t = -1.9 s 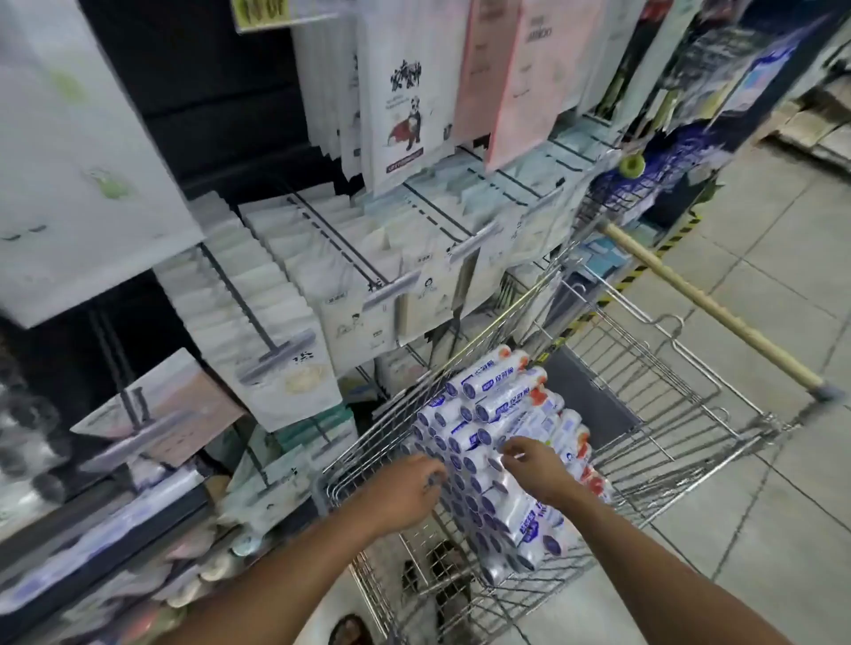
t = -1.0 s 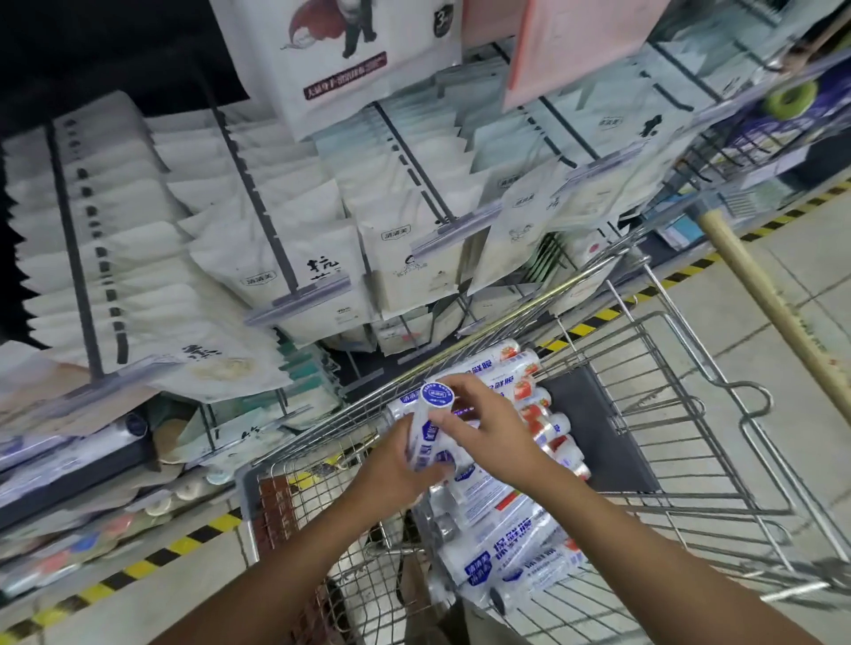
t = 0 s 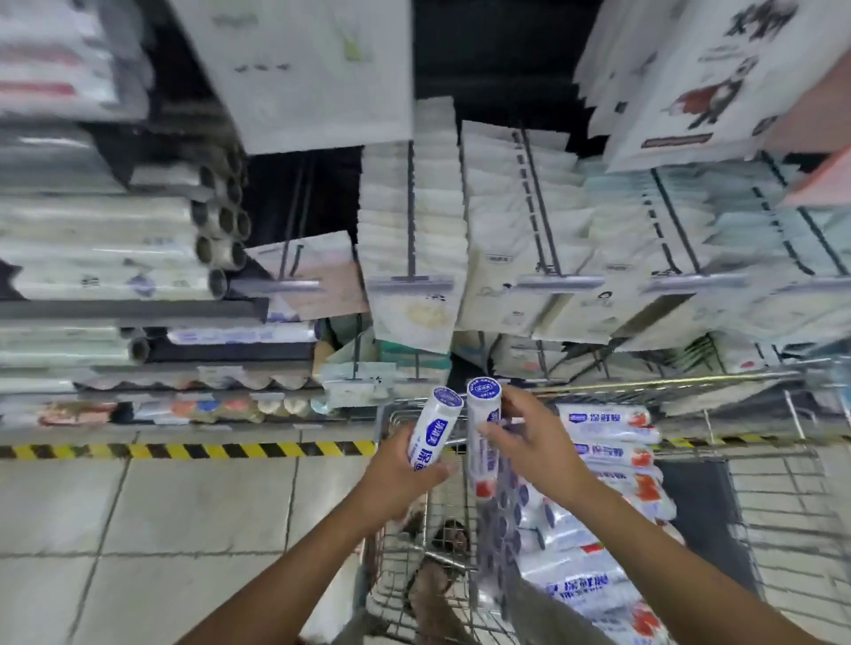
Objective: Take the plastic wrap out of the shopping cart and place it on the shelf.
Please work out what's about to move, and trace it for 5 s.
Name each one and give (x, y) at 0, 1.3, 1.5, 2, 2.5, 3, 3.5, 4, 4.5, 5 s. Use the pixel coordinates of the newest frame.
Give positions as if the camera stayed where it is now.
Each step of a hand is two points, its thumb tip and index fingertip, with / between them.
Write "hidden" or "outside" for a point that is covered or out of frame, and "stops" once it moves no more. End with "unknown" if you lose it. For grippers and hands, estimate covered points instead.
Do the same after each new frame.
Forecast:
white plastic wrap roll with blue label: (484, 436) outside outside outside outside outside outside stops
white plastic wrap roll with blue label: (435, 428) outside outside outside outside outside outside outside outside outside
left hand: (452, 468)/(436, 448) outside outside outside outside outside outside outside outside outside
right hand: (481, 426)/(481, 390) outside outside outside outside outside outside outside outside outside

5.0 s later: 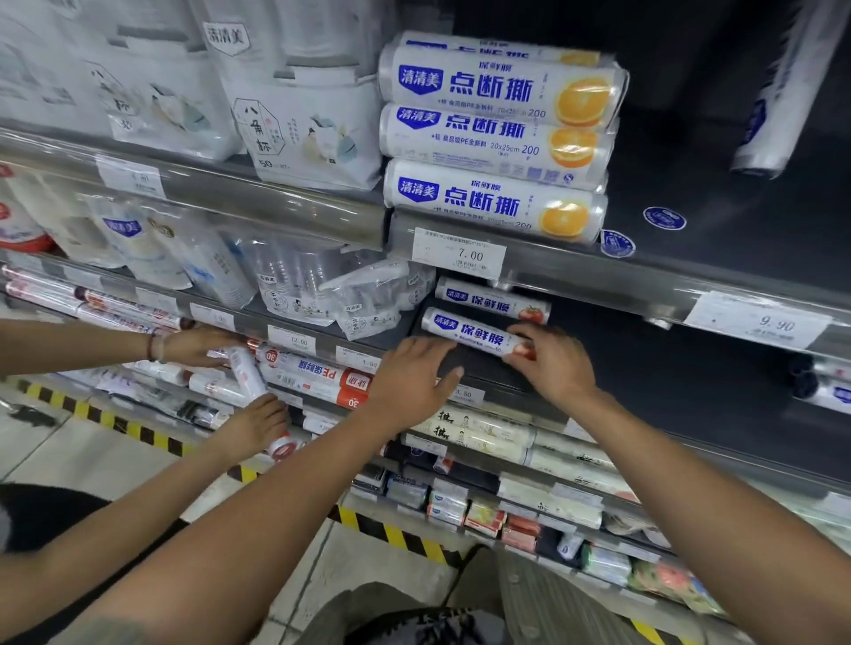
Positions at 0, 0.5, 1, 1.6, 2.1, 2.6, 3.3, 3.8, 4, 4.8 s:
white plastic wrap roll with blue label: (479, 334) (482, 315) stops
left hand: (459, 369)/(451, 340) (468, 390)/(468, 354) (467, 391)/(467, 354) (482, 430)/(484, 388) outside outside unknown
right hand: (504, 359)/(509, 331) (509, 334)/(514, 313) (507, 343)/(512, 312) (561, 433)/(570, 404) outside outside unknown

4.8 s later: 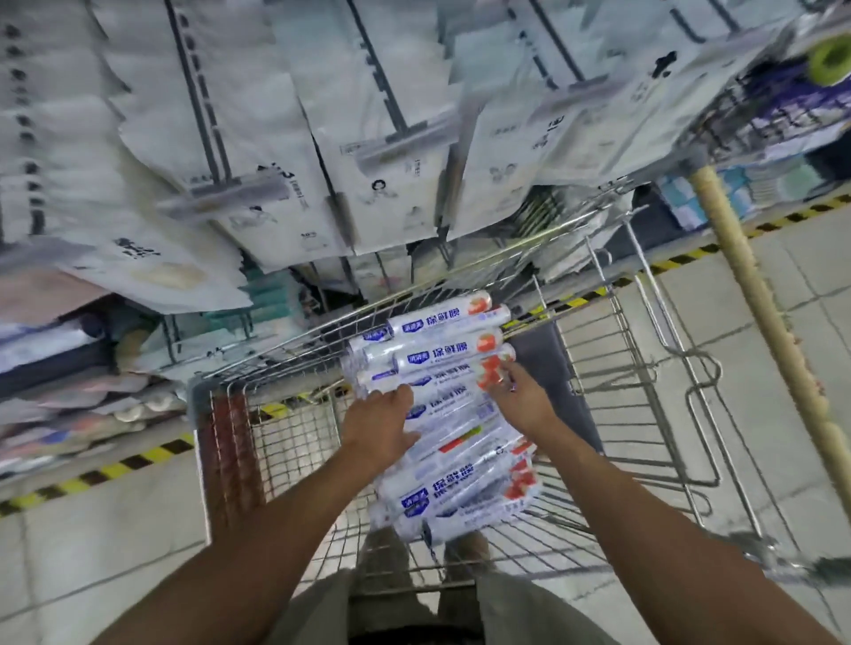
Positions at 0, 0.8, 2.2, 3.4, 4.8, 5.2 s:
white plastic wrap roll with blue label: hidden (482, 513) outside outside outside outside
white plastic wrap roll with blue label: (436, 387) (412, 453) outside hidden outside outside
left hand: (419, 433)/(403, 403) (375, 462)/(368, 435) outside unknown
right hand: (486, 382)/(496, 370) (502, 518)/(491, 496) outside outside outside outside

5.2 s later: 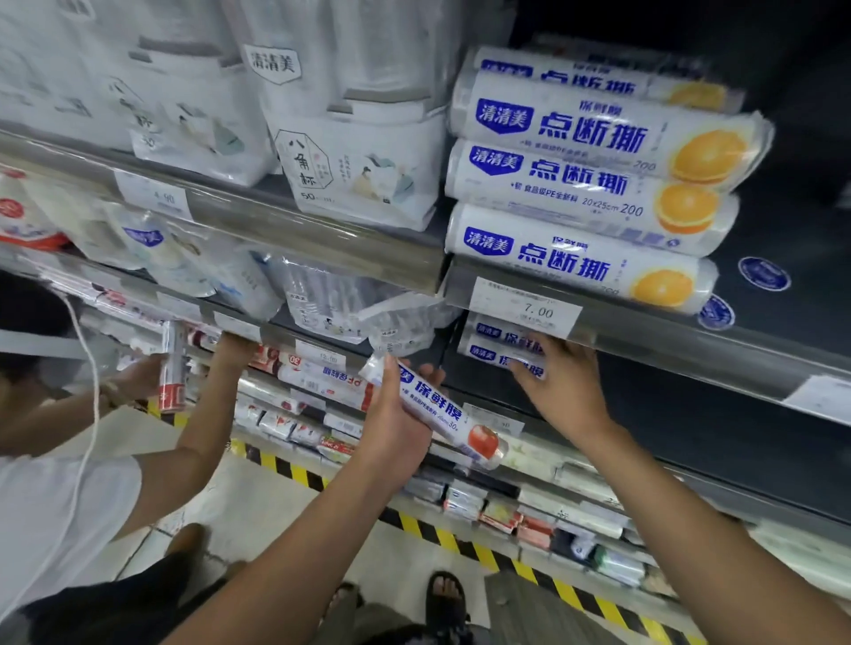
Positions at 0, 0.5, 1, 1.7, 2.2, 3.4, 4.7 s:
white plastic wrap roll with blue label: (436, 410) (474, 389) (509, 384) stops
left hand: (394, 359)/(415, 363) (447, 351)/(469, 359) (442, 433)/(444, 371) (433, 469)/(449, 417) (470, 644)/(489, 596) outside outside
right hand: (511, 366)/(525, 336) (493, 417)/(492, 383) (530, 407)/(529, 374) (549, 464)/(553, 422) outside unknown

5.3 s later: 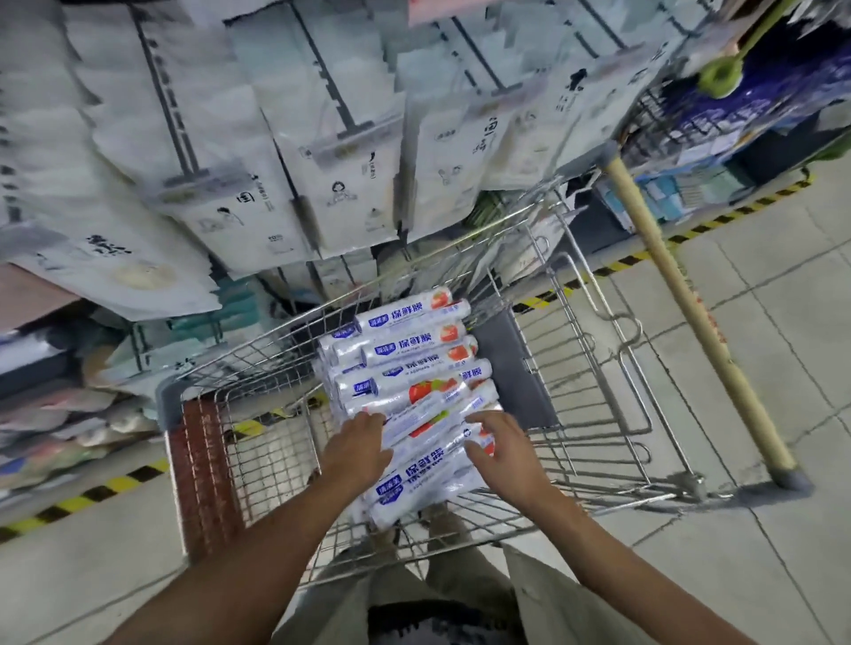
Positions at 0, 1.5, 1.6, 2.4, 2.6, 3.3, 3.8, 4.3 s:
white plastic wrap roll with blue label: hidden (372, 407) (343, 422) outside outside outside outside outside
white plastic wrap roll with blue label: hidden (256, 537) (235, 567) outside outside outside hidden hidden
left hand: (392, 449)/(381, 418) (219, 559)/(220, 536) (179, 597)/(196, 564) outside outside unknown
right hand: (467, 445)/(466, 422) (393, 429)/(395, 397) (369, 450)/(371, 415) outside outside outside outside unknown

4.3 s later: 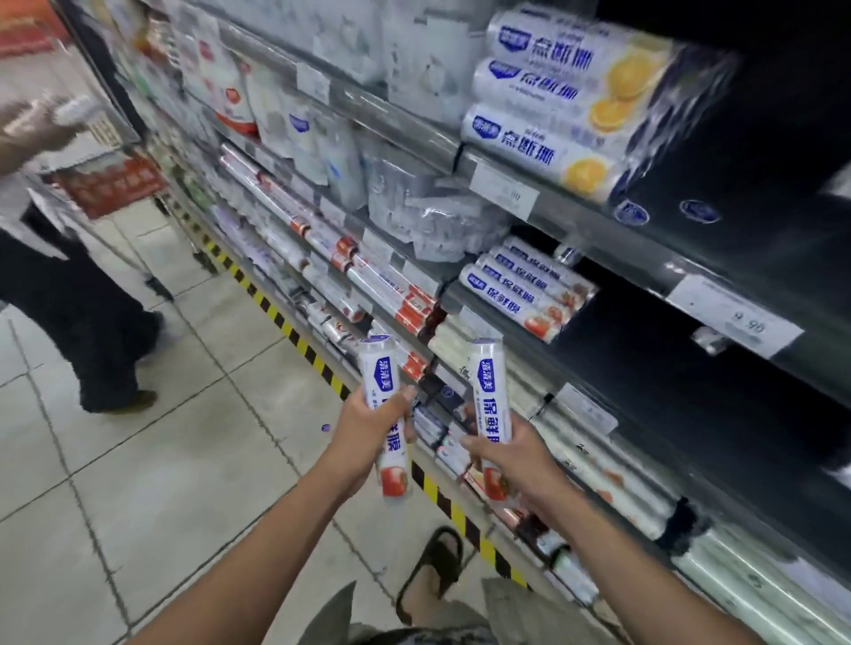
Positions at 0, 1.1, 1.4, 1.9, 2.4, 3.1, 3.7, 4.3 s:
white plastic wrap roll with blue label: (491, 416) (538, 253) (539, 252) (542, 253) (542, 253) (542, 253) (542, 253) hidden
white plastic wrap roll with blue label: (386, 415) (441, 279) (450, 275) (473, 264) (532, 260) (528, 266) (528, 266) hidden
left hand: (413, 390)/(400, 397) (427, 257)/(440, 283) (440, 261)/(445, 277) (465, 256)/(469, 273) (468, 314)/(480, 284) (454, 318)/(477, 290) (476, 498)/(511, 479) outside
right hand: (459, 439)/(475, 419) (543, 269)/(554, 249) (542, 264)/(557, 257) (490, 290)/(500, 267) (547, 276)/(562, 275) (529, 321)/(550, 306) (532, 572)/(559, 556) outside

